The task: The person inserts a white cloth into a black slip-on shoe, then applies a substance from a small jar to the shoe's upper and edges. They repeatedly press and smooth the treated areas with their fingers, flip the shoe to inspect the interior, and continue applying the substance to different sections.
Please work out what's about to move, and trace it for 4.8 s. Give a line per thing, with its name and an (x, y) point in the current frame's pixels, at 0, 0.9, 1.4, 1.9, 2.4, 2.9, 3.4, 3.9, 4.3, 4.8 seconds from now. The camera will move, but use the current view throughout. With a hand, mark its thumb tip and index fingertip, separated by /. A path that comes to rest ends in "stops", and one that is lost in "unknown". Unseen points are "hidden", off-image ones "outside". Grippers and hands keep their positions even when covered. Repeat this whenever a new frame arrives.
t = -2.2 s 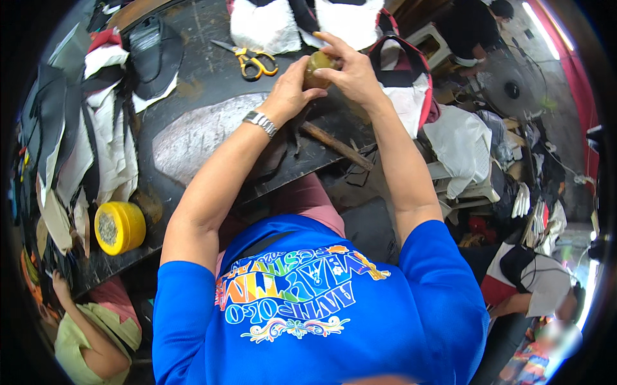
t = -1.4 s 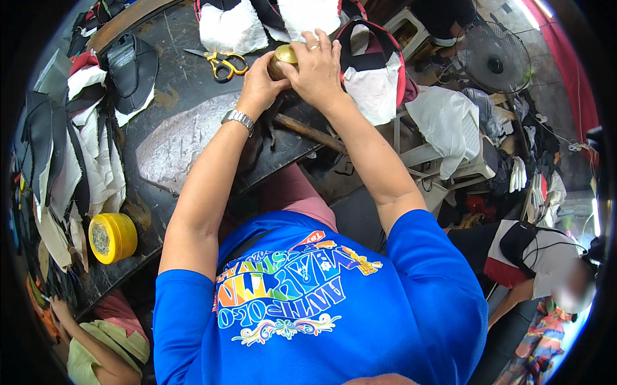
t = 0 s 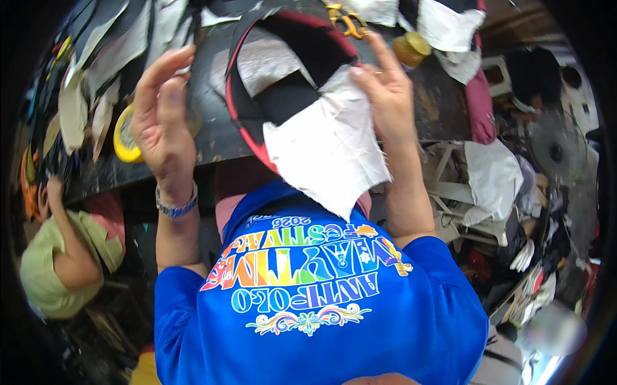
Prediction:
black shoe upper with red and white cloth lining: (304, 108) (294, 111) (292, 115) (287, 115) (291, 118) (293, 117) (294, 119) (294, 113) stops
left hand: (168, 82)/(174, 52) (286, 93)/(306, 55) (293, 93)/(306, 54) (294, 80)/(298, 55) (299, 85)/(292, 78) (299, 81)/(295, 75) (297, 83)/(304, 71) (297, 75)/(304, 57) (300, 69)/(300, 59) (299, 75)/(298, 67)
right hand: (350, 73)/(364, 35) (342, 93)/(339, 61) (311, 110)/(321, 63) (305, 99)/(295, 64) (313, 115)/(327, 76) (327, 90)/(338, 46) (318, 88)/(334, 44) (310, 73)/(304, 32) (311, 72)/(312, 33) (311, 70)/(321, 30)

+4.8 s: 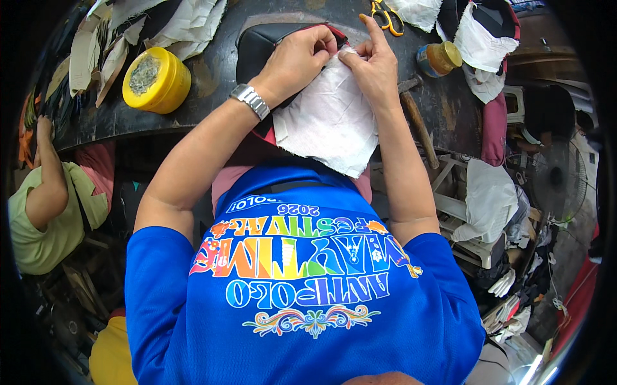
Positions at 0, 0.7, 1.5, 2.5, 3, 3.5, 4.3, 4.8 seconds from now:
black shoe upper with red and white cloth lining: (313, 94) (296, 83) (300, 69) (309, 70) stops
left hand: (330, 55)/(330, 47) (320, 64)/(335, 37) (336, 125)/(330, 71) (327, 135)/(340, 87) (331, 140)/(346, 85) (329, 138)/(354, 83) stops
right hand: (342, 54)/(361, 18) (339, 60)/(358, 26) (353, 73)/(375, 38) (339, 73)/(346, 24) (345, 67)/(345, 34) (366, 76)/(364, 38) (372, 63)/(370, 33) (361, 78)/(355, 51)

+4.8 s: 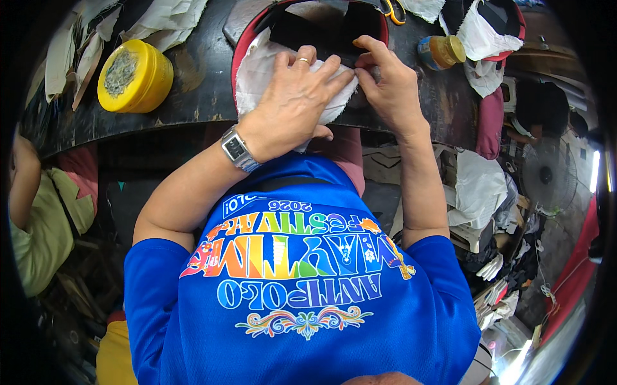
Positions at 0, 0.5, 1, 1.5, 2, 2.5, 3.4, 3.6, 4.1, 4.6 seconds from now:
left hand: (322, 127)/(354, 71) (324, 126)/(354, 72) (324, 122)/(349, 72) (324, 121)/(350, 71) (320, 127)/(353, 73) (321, 124)/(349, 76) (317, 115)/(329, 79) (319, 102)/(349, 61) (319, 105)/(337, 66) (276, 47)/outside
right hand: (361, 68)/(357, 40) (361, 62)/(356, 32) (357, 63)/(345, 33) (367, 69)/(362, 35) (362, 70)/(359, 37) (371, 74)/(351, 48) (331, 117)/(338, 66) (326, 120)/(339, 76) (335, 114)/(346, 71) (407, 109)/(429, 90)

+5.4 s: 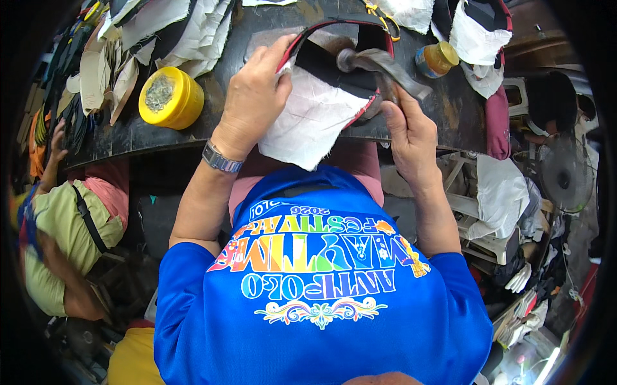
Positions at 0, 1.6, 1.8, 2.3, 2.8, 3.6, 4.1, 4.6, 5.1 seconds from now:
black shoe upper with red and white cloth lining: (323, 89) (357, 82) stops
wooden-handled hammer: (388, 85) (454, 115) stops
left hand: (286, 71)/(295, 34) (336, 118)/(328, 78) (329, 110)/(328, 84) (312, 87)/(311, 89) (314, 86)/(313, 82) (319, 99)/(316, 67) (321, 103)/(316, 70) (324, 103)/(319, 73) (320, 93)/(316, 88)
right hand: (382, 108)/(389, 74) (359, 97)/(363, 58) (354, 98)/(357, 59) (348, 99)/(355, 60) (325, 92)/(335, 46) (329, 89)/(316, 52) (332, 97)/(330, 46) (327, 87)/(316, 52) (327, 88)/(331, 45)

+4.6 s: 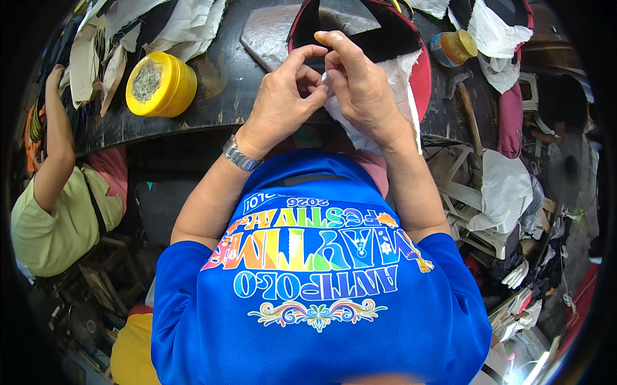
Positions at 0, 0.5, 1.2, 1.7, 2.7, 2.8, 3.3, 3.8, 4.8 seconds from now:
left hand: (329, 87)/(325, 54) (325, 76)/(320, 70) (331, 81)/(321, 86) (332, 88)/(327, 67) (329, 60)/(324, 54) (330, 60)/(324, 54) (313, 82)/(326, 58) (305, 82)/(317, 61) (322, 35)/outside
right hand: (333, 70)/(322, 32) (333, 72)/(340, 25) (335, 105)/(361, 37) (355, 78)/(380, 41) (320, 124)/(331, 63) (318, 129)/(324, 71) (326, 124)/(324, 87) (346, 72)/(328, 35) (468, 109)/(487, 94)

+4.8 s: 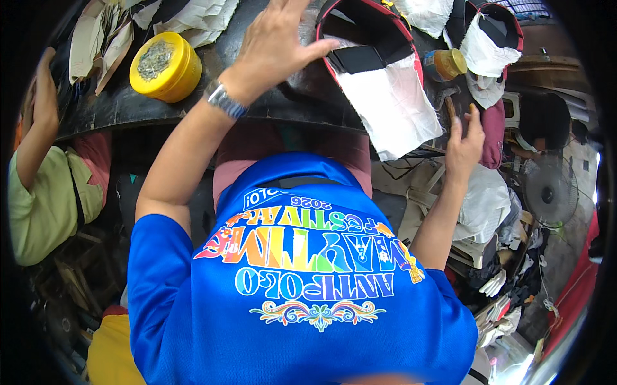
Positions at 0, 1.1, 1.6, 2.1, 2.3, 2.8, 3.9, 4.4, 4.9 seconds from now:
black shoe upper with red and white cloth lining: (376, 71) (362, 78) (345, 80) (345, 82) (354, 81) (320, 54) (339, 80) (338, 81) (340, 88)
wooden-handled hammer: (452, 114) (359, 91) (357, 99) (443, 129) stops
left hand: (330, 40)/outside (309, 44)/(312, 15) (289, 49)/(293, 11) (295, 43)/(297, 11) (313, 64)/(324, 35) (324, 60)/(343, 59) (332, 62)/(328, 42) (330, 87)/(326, 68) (333, 94)/(327, 79)
right hand: (453, 121)/(472, 109) (358, 116)/(368, 87) (367, 129)/(375, 99) (434, 140)/(457, 130) (416, 122)/(457, 104) (342, 122)/(358, 87) (365, 87)/(396, 51) (368, 92)/(401, 55) (363, 92)/(387, 51)

